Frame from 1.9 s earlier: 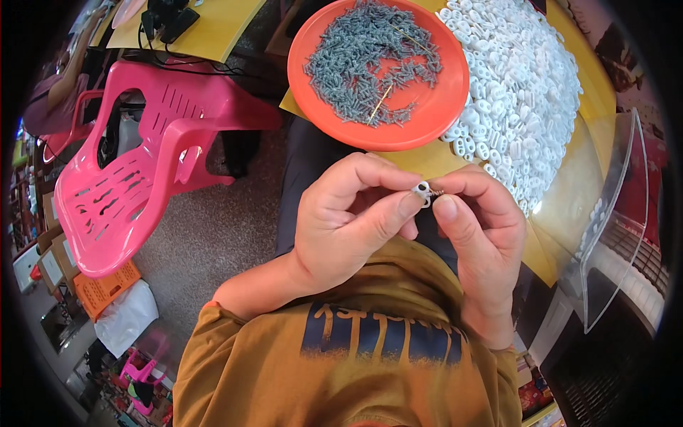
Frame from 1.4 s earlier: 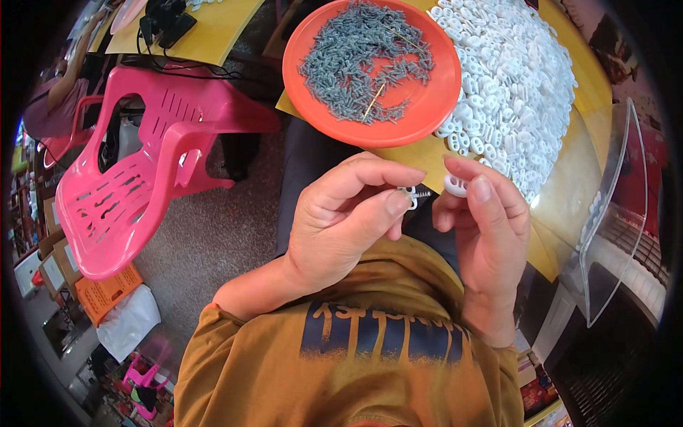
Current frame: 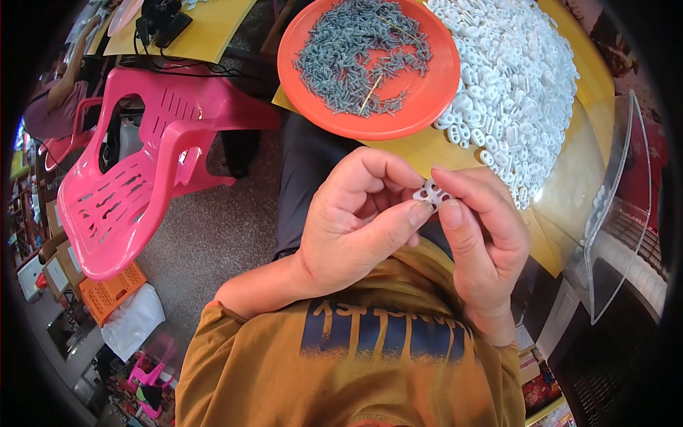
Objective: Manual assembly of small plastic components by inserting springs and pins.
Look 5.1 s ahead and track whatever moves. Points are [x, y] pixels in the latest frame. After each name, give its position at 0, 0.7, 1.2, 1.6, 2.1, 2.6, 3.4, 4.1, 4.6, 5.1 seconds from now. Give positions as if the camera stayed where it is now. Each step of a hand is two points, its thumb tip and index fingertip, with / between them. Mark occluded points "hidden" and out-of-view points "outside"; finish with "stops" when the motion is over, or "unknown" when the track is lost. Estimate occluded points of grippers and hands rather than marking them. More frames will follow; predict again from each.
white two-hole plastic plunger: [425, 199] [435, 209] [435, 222] [435, 229] [435, 236] [443, 243] [611, 241] hidden hidden hidden
white oval plastic housing: [438, 192] [446, 199] [442, 211] [441, 221] [441, 230] [445, 234] [613, 239] hidden hidden hidden
white two-hole plastic plunger: hidden hidden hidden hidden hidden hidden hidden [504, 189] [502, 188] [478, 189]
left hand: [416, 208]/[412, 180] [418, 214]/[437, 172] [418, 225]/[432, 186] [416, 236]/[431, 198] [419, 244]/[428, 219] [423, 246]/[435, 221] [608, 228]/[619, 212] [466, 211]/[482, 198] [465, 207]/[494, 194] [446, 211]/[473, 194]
right hand: [446, 207]/[443, 172] [440, 224]/[446, 174] [436, 235]/[440, 186] [432, 240]/[435, 199] [436, 241]/[432, 212] [437, 255]/[444, 207] [430, 237]/[428, 227] [424, 233]/[425, 227] [421, 239]/[423, 234] [424, 234]/[422, 225]

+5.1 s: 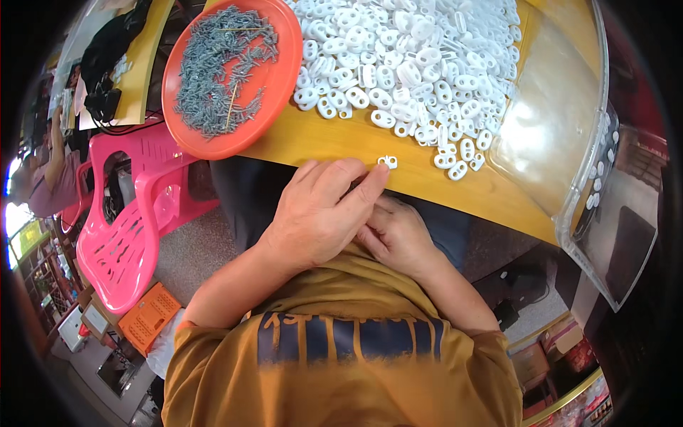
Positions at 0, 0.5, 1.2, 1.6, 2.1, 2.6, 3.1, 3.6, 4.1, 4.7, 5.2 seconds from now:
white two-hole plastic plunger: [387, 162] [352, 186] [291, 229] [276, 244] [262, 257] [246, 231] [272, 209] [276, 189] [202, 189] hidden hidden
small metal spring: hidden hidden hidden hidden hidden hidden hidden hidden [236, 156] [253, 233] [253, 239]
left hand: [364, 197]/[386, 170] [354, 205]/[367, 178] [284, 234]/[282, 202] [266, 254]/[280, 246] [257, 256]/[264, 253] [250, 234]/[254, 230] [274, 212]/[280, 212] [277, 193]/[283, 193] [209, 194]/[209, 187] [247, 236]/[235, 227] [251, 241]/[239, 237]
right hand: [359, 227]/[356, 216] [363, 223]/[360, 214] [312, 236]/[307, 215] [307, 251]/[282, 243] [291, 268]/[269, 254] [274, 235]/[262, 210] [262, 84]/[261, 80] [273, 78]/[275, 78] [241, 154]/[233, 143] [258, 233]/[259, 231] [257, 249]/[250, 231]

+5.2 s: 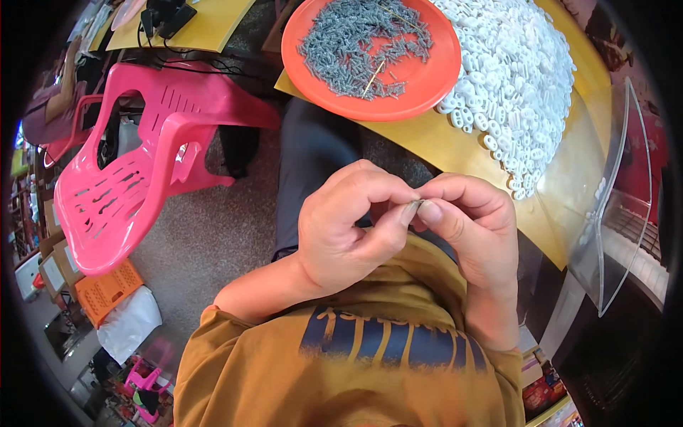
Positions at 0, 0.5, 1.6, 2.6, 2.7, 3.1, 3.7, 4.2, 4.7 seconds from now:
white two-hole plastic plunger: hidden [409, 213] [406, 221] [401, 214] [402, 215] [408, 211] [424, 220] [428, 224] [445, 227]
small metal spring: [420, 202] [425, 214] [415, 223] [416, 215] [416, 215] [416, 213] [432, 222] [439, 225] [457, 229]
white oval plastic housing: [519, 194] [519, 194] [519, 194] [519, 194] [519, 194] [519, 194] [512, 206] [515, 212] [480, 214]
left hand: [402, 206]/[408, 197] [398, 219]/[410, 186] [397, 226]/[410, 201] [393, 222]/[403, 203] [394, 222]/[404, 202] [400, 215]/[409, 198] [416, 222]/[423, 205] [416, 227]/[430, 209] [435, 230]/[446, 204]
right hand: [427, 212]/[415, 194] [438, 219]/[436, 207] [420, 221]/[421, 224] [420, 228]/[422, 219] [421, 228]/[422, 219] [489, 216]/[500, 210] [510, 215]/[516, 211] [514, 217]/[520, 208] [497, 218]/[481, 195]

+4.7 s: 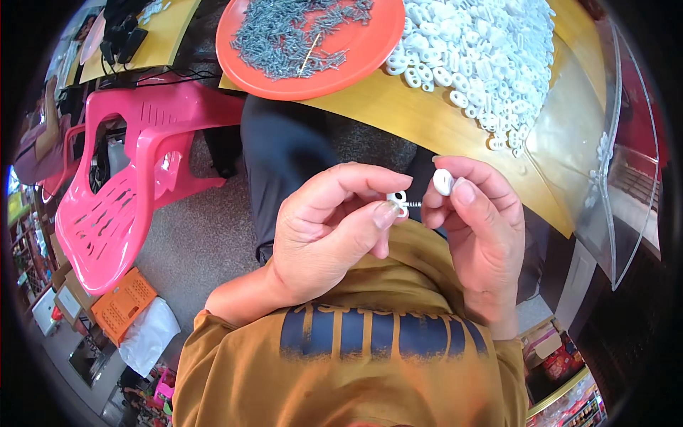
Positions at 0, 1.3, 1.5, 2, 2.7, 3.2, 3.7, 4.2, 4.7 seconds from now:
white two-hole plastic plunger: [398, 204] [401, 204] [399, 202] [405, 203] [406, 205] [413, 207] [410, 205] [415, 219] [418, 220]
white oval plastic housing: [443, 183] [432, 195] [430, 198] [433, 199] [422, 202] [427, 199] [419, 194] [422, 212] [423, 210]
left hand: [385, 208]/[397, 176] [392, 210]/[404, 182] [392, 208]/[400, 182] [400, 211]/[410, 183] [401, 212]/[407, 190] [400, 217]/[415, 187] [400, 213]/[408, 172] [400, 230]/[404, 201] [399, 226]/[407, 200]
right hand: [466, 185]/[444, 160] [439, 210]/[439, 179] [437, 212]/[433, 184] [441, 209]/[430, 174] [423, 212]/[419, 178] [439, 209]/[439, 183] [414, 225]/[422, 177] [420, 235]/[421, 196] [423, 232]/[422, 188]

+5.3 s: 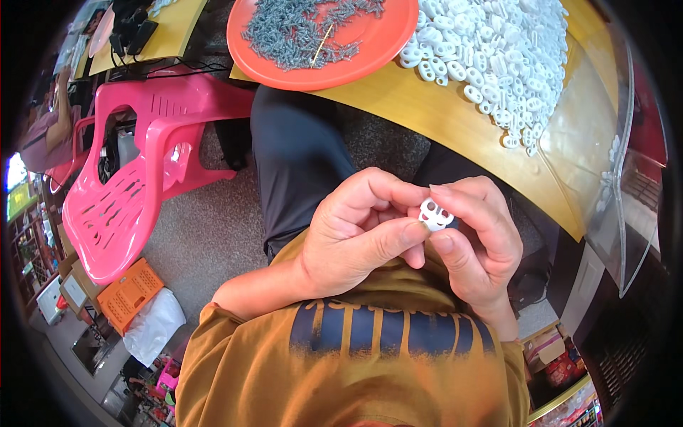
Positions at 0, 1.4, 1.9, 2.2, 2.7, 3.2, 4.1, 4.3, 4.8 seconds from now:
white two-hole plastic plunger: [431, 221] [436, 239] [438, 234] [432, 231] [428, 230] [425, 227] [422, 217] [423, 216] [425, 222]
white oval plastic housing: [437, 211] [441, 231] [443, 225] [440, 220] [435, 204] [432, 204] [431, 203] [431, 203] [435, 207]
left hand: [414, 227]/[421, 200] [417, 247]/[422, 220] [420, 241]/[424, 218] [417, 236]/[424, 207] [418, 231]/[405, 195] [414, 234]/[403, 207] [412, 221]/[401, 198] [413, 220]/[403, 199] [415, 227]/[404, 203]
right hand: [431, 232]/[436, 192] [441, 254]/[437, 206] [442, 248]/[442, 201] [451, 236]/[440, 199] [444, 215]/[439, 193] [449, 216]/[441, 188] [440, 211]/[440, 190] [442, 212]/[442, 190] [444, 216]/[445, 191]

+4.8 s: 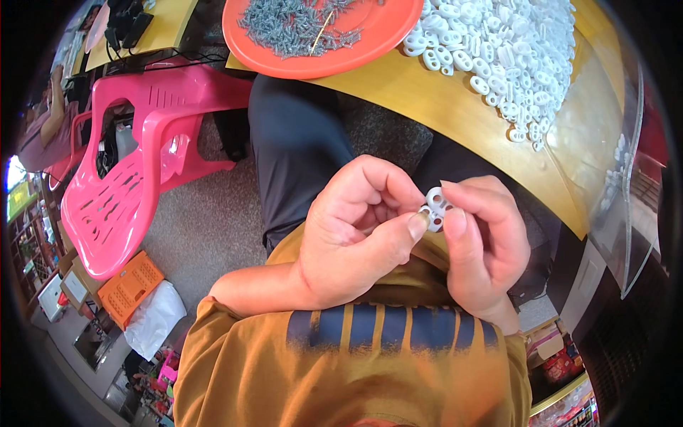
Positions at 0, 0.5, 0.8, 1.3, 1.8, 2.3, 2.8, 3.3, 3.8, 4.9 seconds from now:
white two-hole plastic plunger: [430, 218] [436, 227] [443, 226] [447, 231] [448, 223] [446, 229] [445, 227] hidden hidden hidden
white oval plastic housing: [440, 202] [443, 215] [450, 213] [453, 222] [453, 214] [450, 221] [446, 223] [468, 234] hidden hidden
left hand: [419, 222]/[408, 197] [421, 232]/[413, 205] [421, 231]/[428, 189] [425, 240]/[447, 199] [430, 235]/[449, 202] [428, 240]/[440, 208] [431, 240]/[440, 219] [412, 233]/[431, 201] [420, 202]/[429, 187] [291, 168]/[290, 154]
right hand: [449, 212]/[451, 185] [443, 232]/[451, 202] [431, 246]/[452, 196] [442, 246]/[456, 202] [443, 236]/[453, 198] [452, 243]/[453, 200] [451, 242]/[453, 209] [467, 247]/[494, 234] [632, 225]/[647, 223] [512, 235]/[519, 236]

